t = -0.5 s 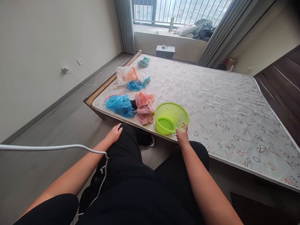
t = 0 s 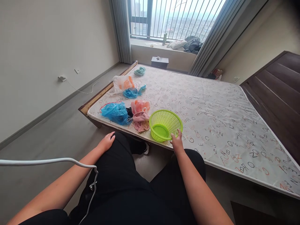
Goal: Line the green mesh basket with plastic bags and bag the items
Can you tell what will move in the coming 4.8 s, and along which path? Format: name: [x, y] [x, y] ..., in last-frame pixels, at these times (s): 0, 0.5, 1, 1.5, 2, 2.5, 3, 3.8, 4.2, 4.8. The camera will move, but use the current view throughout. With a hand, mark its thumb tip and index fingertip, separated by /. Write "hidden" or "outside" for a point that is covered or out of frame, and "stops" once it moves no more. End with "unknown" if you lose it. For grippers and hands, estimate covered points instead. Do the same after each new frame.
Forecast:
blue plastic bag with red drawstring: [115, 112] [115, 112] [115, 112] [115, 112] [115, 111] [116, 120] [128, 139] [146, 144] [149, 151] [156, 165]
black plastic bag: [129, 113] [129, 113] [129, 113] [129, 113] [129, 113] [129, 113] [129, 113] [125, 117] stops
left hand: [114, 136]/[114, 132] [125, 127]/[126, 122] [125, 128]/[126, 125] [127, 129]/[126, 123] [124, 125]/[126, 121] [121, 133]/[119, 132] [141, 169]/[143, 168] [120, 128]/[119, 124] [130, 130]/[129, 121] [143, 140]/[145, 132]

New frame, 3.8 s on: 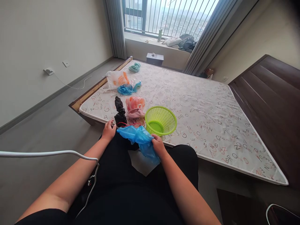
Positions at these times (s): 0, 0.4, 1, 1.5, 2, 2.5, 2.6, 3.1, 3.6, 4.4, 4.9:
blue plastic bag with red drawstring: [142, 140] [145, 146] [151, 158] [150, 158] [145, 148] [144, 148] [143, 148] [144, 151] [142, 148] stops
left hand: [116, 125]/[114, 120] [125, 127]/[124, 118] [138, 136]/[140, 128] [147, 151]/[151, 143] [141, 141]/[141, 143] [145, 142]/[143, 144] [144, 140]/[142, 142] [144, 139]/[142, 141] [144, 139]/[144, 142] [145, 143]/[144, 145] [144, 141]/[147, 143]

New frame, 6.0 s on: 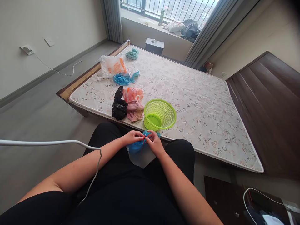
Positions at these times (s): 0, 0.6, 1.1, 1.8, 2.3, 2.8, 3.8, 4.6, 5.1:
blue plastic bag with red drawstring: [139, 143] [140, 142] [140, 142] [142, 143] [144, 140] [142, 135] [134, 134] [140, 139] [137, 140]
left hand: [145, 140]/[145, 139] [143, 138]/[145, 131] [144, 136]/[143, 132] [141, 143]/[146, 137] [136, 142]/[141, 139] [125, 118]/[127, 120] [124, 120]/[126, 116] [138, 132]/[141, 128] [136, 127]/[138, 125]
right hand: [145, 138]/[147, 132] [146, 137]/[148, 130] [144, 138]/[145, 137] [149, 134]/[151, 136] [157, 132]/[159, 133] [162, 131]/[164, 133] [145, 148]/[149, 142] [180, 140]/[182, 144] [178, 140]/[181, 144]

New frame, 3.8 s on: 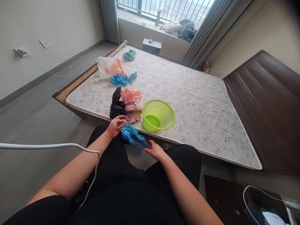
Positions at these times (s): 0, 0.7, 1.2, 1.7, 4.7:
blue plastic bag with red drawstring: [133, 136] [139, 140] [136, 142] [136, 141] [162, 115]
left hand: [123, 122]/[125, 117] [137, 133]/[140, 130] [135, 129]/[137, 126] [135, 128]/[137, 125] [147, 101]/[149, 103]
right hand: [145, 150]/[148, 143] [179, 140]/[181, 144] [178, 140]/[181, 144] [173, 146]/[175, 149] [194, 113]/[190, 112]

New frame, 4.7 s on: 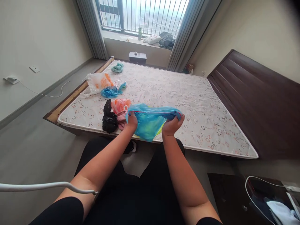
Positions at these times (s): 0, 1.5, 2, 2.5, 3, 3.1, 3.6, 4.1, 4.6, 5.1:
green mesh basket: [155, 128] [155, 128] [155, 128] [155, 128] [155, 128] [155, 128] [144, 129] [144, 139] [144, 138] [145, 129]
blue plastic bag with red drawstring: [150, 121] [150, 119] [148, 122] [146, 127] [146, 126] [146, 126] [145, 132] [145, 139] [144, 139] [145, 130]
right hand: [177, 115]/[174, 114] [174, 119]/[173, 119] [169, 120]/[169, 120] [166, 123]/[166, 123] [167, 121]/[168, 119] [166, 121]/[168, 118] [163, 121]/[163, 118] [160, 123]/[159, 122] [158, 123]/[157, 120] [159, 126]/[158, 122]

